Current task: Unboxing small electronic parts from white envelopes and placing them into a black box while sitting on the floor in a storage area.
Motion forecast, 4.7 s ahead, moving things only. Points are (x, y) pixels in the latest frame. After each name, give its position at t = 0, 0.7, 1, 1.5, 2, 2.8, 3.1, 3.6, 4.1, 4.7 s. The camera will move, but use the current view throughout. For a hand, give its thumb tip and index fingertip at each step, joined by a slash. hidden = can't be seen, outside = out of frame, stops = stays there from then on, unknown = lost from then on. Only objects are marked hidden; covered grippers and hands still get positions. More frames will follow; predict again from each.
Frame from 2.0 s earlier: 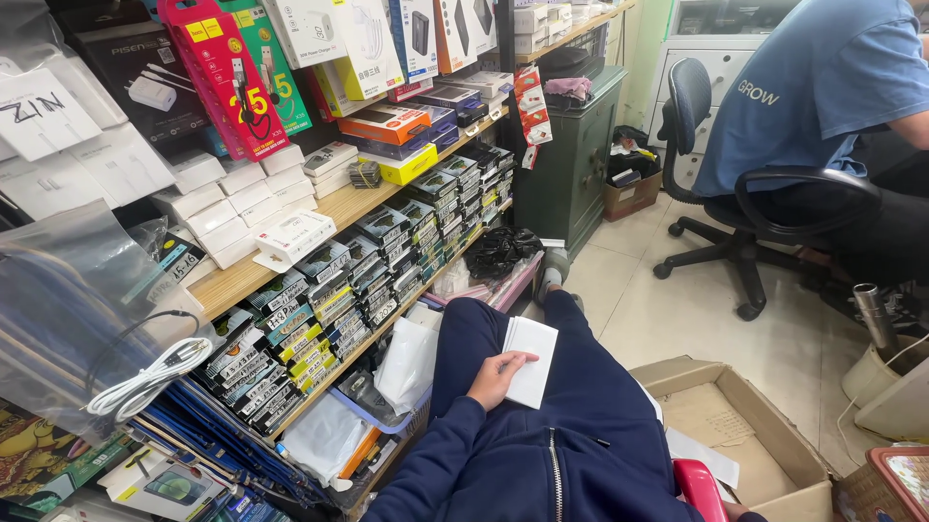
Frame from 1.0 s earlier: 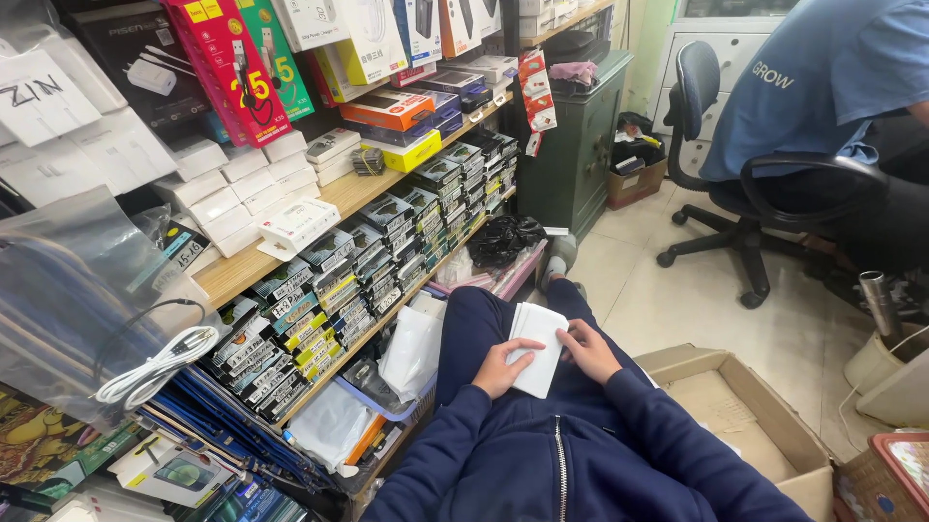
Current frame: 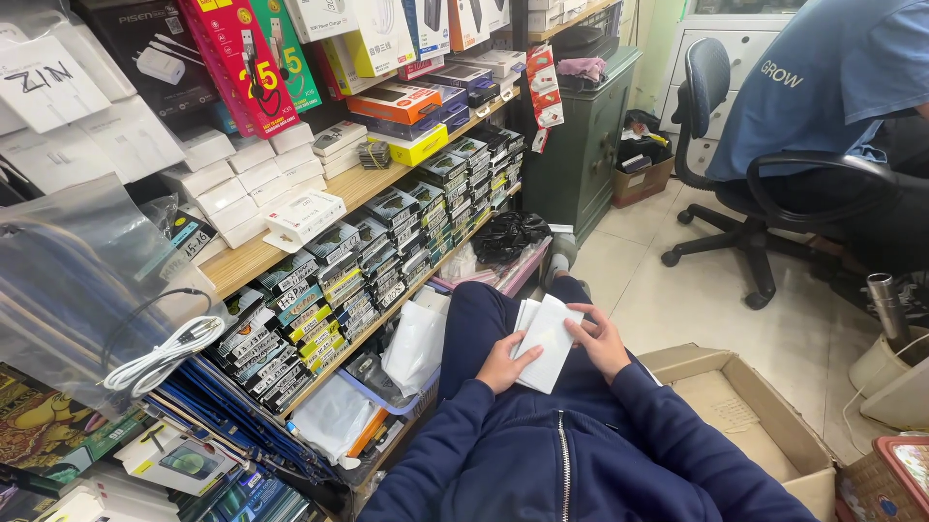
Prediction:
single white envelope: (549, 345) (553, 350) (552, 352) (557, 351) (554, 351) (552, 346) (548, 348) (539, 365) (538, 363) (530, 357)
black screen protector with gold logo: hidden hidden hidden (578, 306) (579, 308) (627, 299) (598, 308) (569, 328) (564, 325) (553, 315)
right hand: (568, 319)/(571, 305) (583, 311)/(576, 313) (577, 316)/(572, 318) (589, 308)/(587, 310) (581, 310)/(582, 316) (657, 292)/(650, 302) (624, 293)/(625, 306) (588, 306)/(586, 315) (584, 314)/(582, 290) (545, 349)/(531, 334)

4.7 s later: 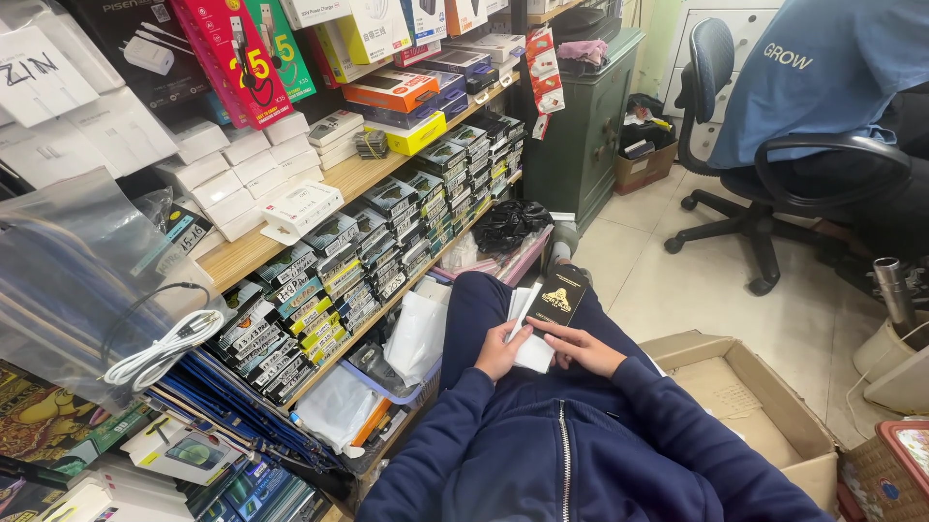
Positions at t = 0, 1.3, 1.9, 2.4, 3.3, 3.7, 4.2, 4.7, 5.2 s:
right hand: (547, 335)/(533, 321) (548, 343)/(538, 324) (570, 304)/(570, 278) (557, 319)/(564, 280) (562, 310)/(552, 296) (571, 303)/(587, 269) (549, 342)/(539, 313) (562, 314)/(554, 301) (572, 305)/(586, 272)

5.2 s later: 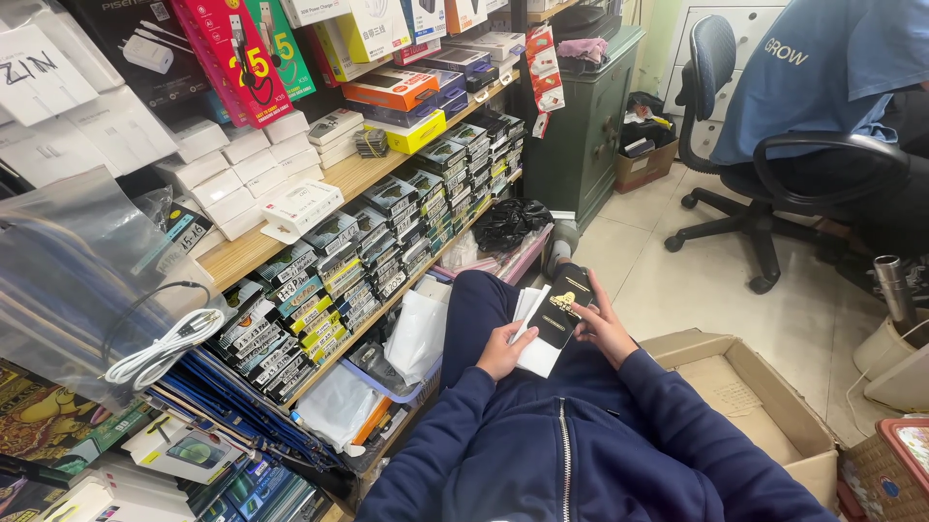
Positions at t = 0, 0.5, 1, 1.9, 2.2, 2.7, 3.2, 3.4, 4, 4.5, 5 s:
right hand: (572, 305)/(586, 272) (551, 340)/(539, 319) (557, 329)/(545, 323) (565, 312)/(574, 277) (547, 341)/(539, 312) (560, 315)/(554, 295) (570, 306)/(584, 272) (556, 324)/(561, 285) (556, 322)/(545, 309) (575, 301)/(593, 271) (551, 339)/(541, 311)

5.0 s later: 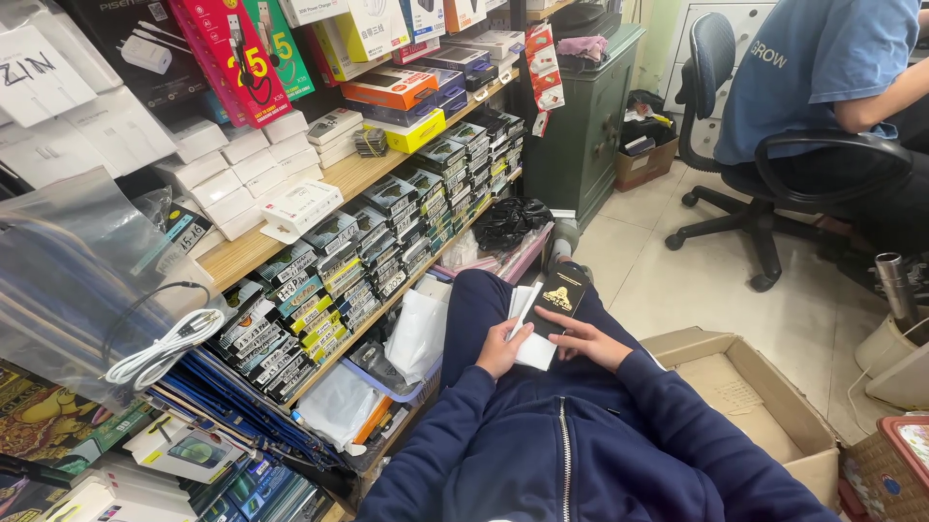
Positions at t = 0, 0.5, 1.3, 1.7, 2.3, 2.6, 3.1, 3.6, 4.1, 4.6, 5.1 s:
black screen protector with gold logo: (559, 300) (557, 300) (553, 300) (548, 295) (559, 303) (569, 311) (563, 304) (566, 304) (572, 315) (567, 306) (566, 304)
right hand: (550, 338)/(541, 310) (558, 321)/(547, 313) (559, 320)/(560, 288) (552, 344)/(536, 331) (566, 308)/(562, 286) (578, 298)/(594, 268) (549, 337)/(545, 299) (552, 326)/(543, 307) (576, 300)/(590, 270) (553, 337)/(548, 303) (554, 327)/(544, 308)

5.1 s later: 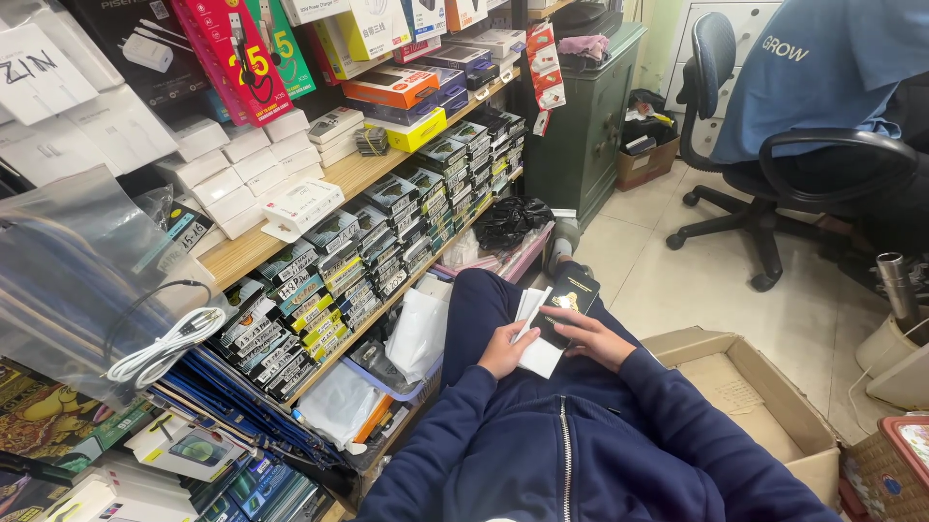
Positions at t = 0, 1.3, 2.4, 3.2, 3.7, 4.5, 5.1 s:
black screen protector with gold logo: (566, 304) (555, 311) (597, 277) (602, 275) (577, 287) (588, 282) (591, 279)
right hand: (554, 327)/(544, 308) (561, 316)/(559, 305) (596, 289)/(602, 283) (599, 288)/(605, 281) (581, 300)/(584, 289) (590, 295)/(595, 284) (592, 292)/(598, 281)

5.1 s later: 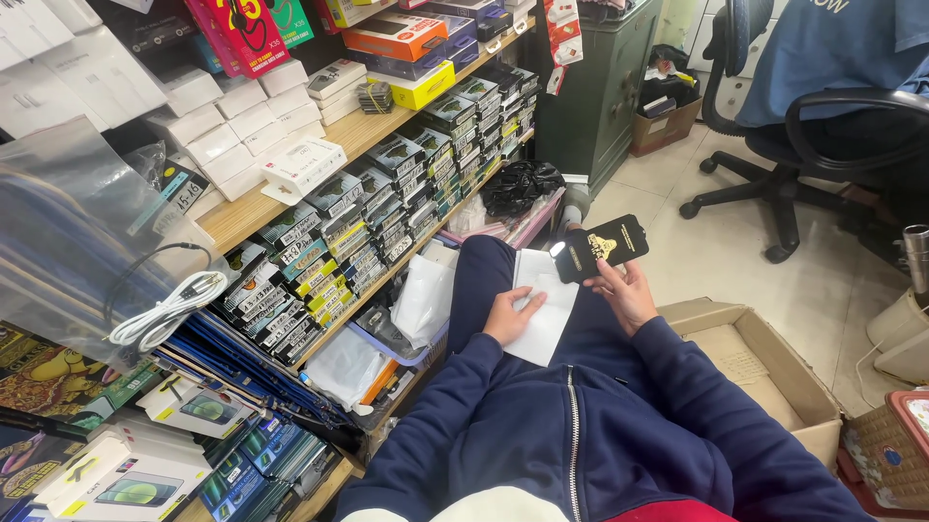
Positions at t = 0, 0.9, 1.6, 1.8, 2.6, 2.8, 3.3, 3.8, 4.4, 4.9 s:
stack of white envelopes: (531, 276) (531, 277) (531, 275) (532, 275) (530, 276) (529, 278) (531, 277) (535, 295) (536, 304) (533, 305)
single white envelope: (544, 318) (545, 319) (544, 320) (545, 319) (548, 310) (551, 310) (550, 309) (601, 276) (719, 400) (717, 424)
black screen protector with gold logo: (599, 248) (598, 253) (574, 269) (574, 268) (581, 259) (580, 262) hidden hidden hidden hidden
left hand: (544, 295)/(536, 292) (543, 295)/(545, 298) (542, 293)/(545, 297) (544, 297)/(545, 296) (543, 297)/(543, 296) (544, 299)/(543, 297) (541, 296)/(541, 297) (534, 294)/(548, 293) (534, 312)/(549, 306) (530, 312)/(546, 307)
right hand: (600, 261)/(606, 250) (599, 264)/(601, 256) (578, 282)/(575, 282) (579, 278)/(586, 261) (573, 284)/(599, 241) (576, 283)/(593, 248) (570, 290)/(573, 270) (633, 260)/(644, 242) (761, 397)/(764, 384) (739, 445)/(737, 445)

